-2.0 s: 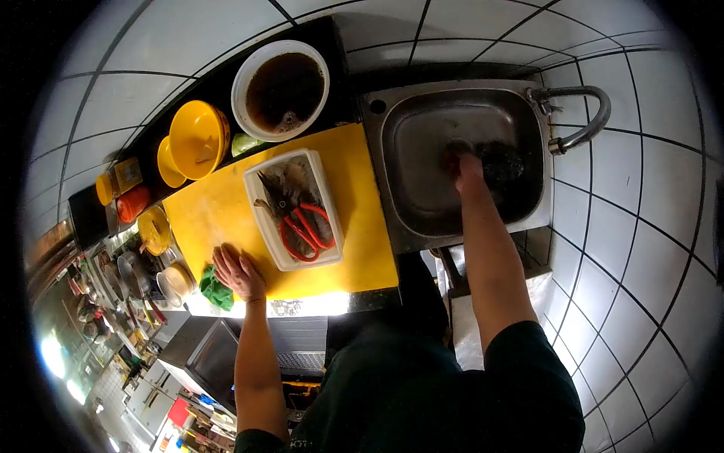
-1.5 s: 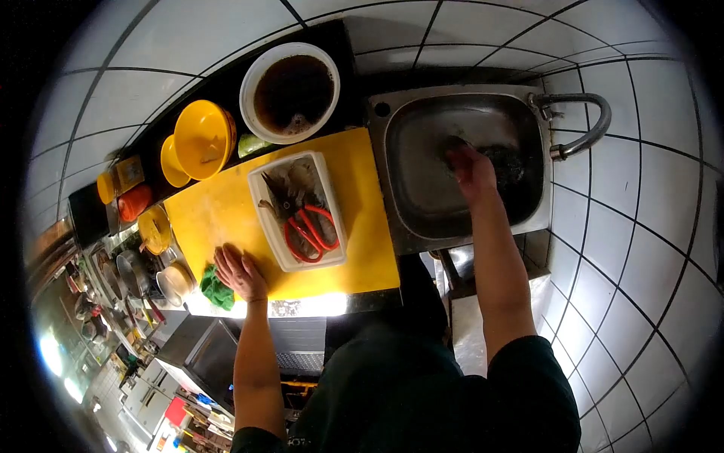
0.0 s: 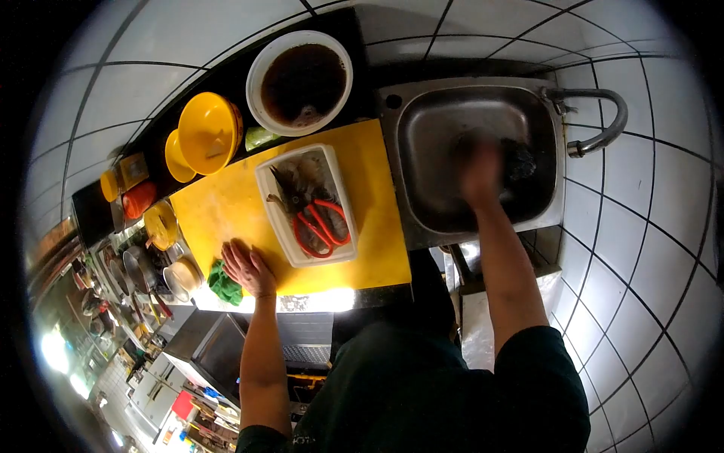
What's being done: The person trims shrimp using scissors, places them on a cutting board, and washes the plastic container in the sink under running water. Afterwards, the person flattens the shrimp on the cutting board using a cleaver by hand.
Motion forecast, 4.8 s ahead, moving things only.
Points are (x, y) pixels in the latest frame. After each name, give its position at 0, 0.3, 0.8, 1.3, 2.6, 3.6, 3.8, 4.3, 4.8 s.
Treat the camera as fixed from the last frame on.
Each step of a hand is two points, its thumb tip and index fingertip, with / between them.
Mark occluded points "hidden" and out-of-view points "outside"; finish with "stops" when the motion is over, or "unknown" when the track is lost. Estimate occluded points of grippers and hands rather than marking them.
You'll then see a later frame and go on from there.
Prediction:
red-handled scissors: (307, 217) (307, 217) (307, 217) (314, 213) (357, 223) (353, 220) (352, 229) (354, 241) (342, 261)
white rectangular plastic container: (307, 205) (307, 205) (307, 205) (307, 205) (302, 219) (248, 283) (259, 264) stops
right hand: (467, 152)/(476, 135) (463, 144)/(462, 134) (444, 196)/(449, 178) (312, 247)/(316, 227) (349, 285)/(354, 264) (340, 269)/(355, 250) (334, 273)/(354, 256) (342, 288)/(356, 270) (305, 307)/(330, 295)

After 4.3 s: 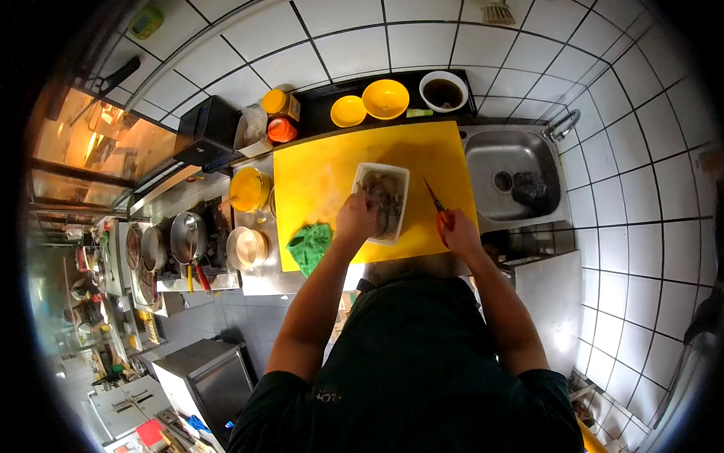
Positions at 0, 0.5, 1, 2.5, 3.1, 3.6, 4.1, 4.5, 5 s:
red-handled scissors: (440, 212) (434, 220) (412, 233) (404, 236) (412, 235) (411, 232) (411, 234) (408, 230) (416, 234)
left hand: (372, 207)/(364, 202) (354, 203)/(354, 200) (358, 207)/(360, 203) (369, 212)/(369, 210) stops
right hand: (442, 224)/(451, 213) (420, 225)/(432, 231) (398, 224)/(402, 244) (390, 231)/(402, 252) (396, 242)/(412, 239) (399, 241)/(419, 235) stops

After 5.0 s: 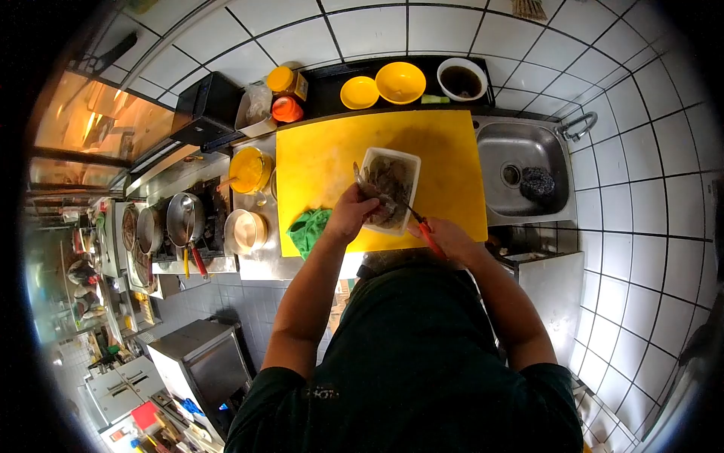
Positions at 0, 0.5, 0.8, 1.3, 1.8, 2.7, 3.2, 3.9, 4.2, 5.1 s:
raw grey shrimp: (369, 189) (371, 187) (365, 186) (366, 187) (371, 198) (309, 172) stops
left hand: (376, 200)/(377, 188) (379, 201)/(378, 186) (372, 198)/(370, 182) (375, 199)/(374, 181) (375, 202)/(369, 192) (388, 206)/(384, 206) (389, 208)/(380, 202) (374, 193)/(372, 184) (375, 193)/(370, 188) (365, 197)/(360, 187)
right hand: (410, 229)/(426, 232) (408, 232)/(426, 227) (415, 236)/(435, 227) (414, 234)/(432, 226) (407, 228)/(424, 240) (418, 213)/(426, 243) (419, 214)/(426, 243) (416, 218)/(425, 247) (411, 211)/(418, 241) (403, 222)/(411, 233)

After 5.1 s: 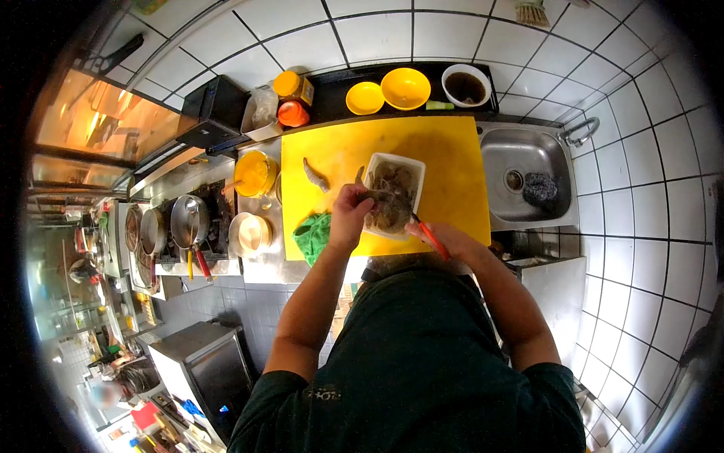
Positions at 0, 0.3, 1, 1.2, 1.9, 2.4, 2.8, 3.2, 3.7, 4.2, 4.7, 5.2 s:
raw grey shrimp: (374, 193) (379, 198) (386, 202) (383, 200) (321, 171) stops
left hand: (370, 201)/(366, 192) (376, 205)/(372, 194) (380, 205)/(377, 194) (377, 204)/(373, 192) (385, 213)/(381, 212) (393, 217)/(387, 214) (367, 197)/(365, 192) (377, 200)/(372, 194) (378, 203)/(373, 198) (374, 204)/(370, 194) stops
right hand: (408, 227)/(416, 237) (406, 232)/(414, 236) (407, 226)/(419, 247) (412, 220)/(416, 240) (418, 214)/(426, 242) (424, 213)/(429, 241) (418, 220)/(426, 247) (408, 217)/(416, 245) (403, 224)/(417, 251) (403, 227)/(408, 239) (408, 236)/(423, 244) (409, 228)/(418, 247)

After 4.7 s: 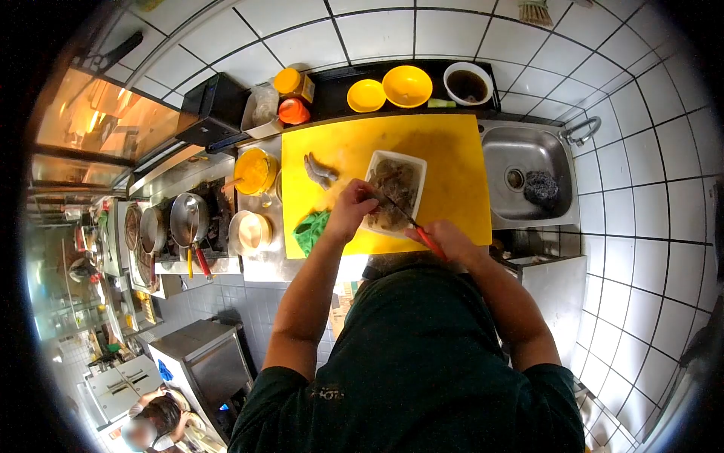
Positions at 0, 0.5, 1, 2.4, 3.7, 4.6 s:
red-handled scissors: (416, 228) (420, 226) (426, 222) (431, 220) (422, 224) (423, 226)
raw grey shrimp: (379, 197) (378, 195) (331, 164) stops
left hand: (375, 203)/(373, 192) (373, 202)/(369, 190) (360, 191)/(358, 195) (386, 195)/(380, 192) (368, 195)/(362, 190) (375, 200)/(372, 190)
right hand: (409, 234)/(424, 242) (411, 226)/(419, 245) (416, 221)/(421, 239) (426, 213)/(429, 243) (414, 220)/(420, 244) (413, 235)/(428, 237)

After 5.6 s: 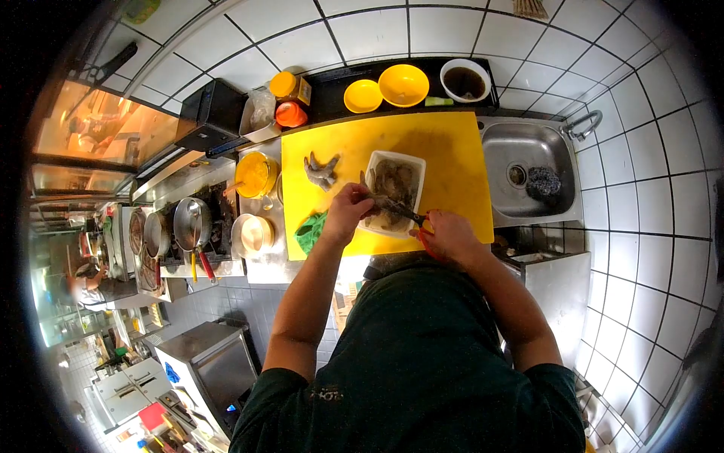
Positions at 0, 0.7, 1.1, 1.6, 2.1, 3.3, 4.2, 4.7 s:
red-handled scissors: (420, 222) (421, 224) (423, 227) (421, 224) (419, 223) (436, 223) (423, 227) (415, 225)
raw grey shrimp: (374, 197) (375, 196) (376, 193) (377, 192) (369, 191) (304, 185) stops
raw grey shrimp: hidden hidden hidden hidden hidden hidden (354, 183) (371, 198)
left hand: (371, 200)/(369, 192) (374, 203)/(372, 194) (372, 200)/(366, 192) (374, 199)/(368, 190) (367, 195)/(363, 188) (392, 167)/(388, 171) (362, 189)/(364, 183) (382, 201)/(379, 195)
right hand: (416, 234)/(432, 223) (416, 233)/(433, 235) (412, 237)/(425, 236) (411, 234)/(426, 234) (409, 226)/(421, 240) (427, 222)/(435, 244) (410, 227)/(420, 244) (403, 227)/(411, 241)

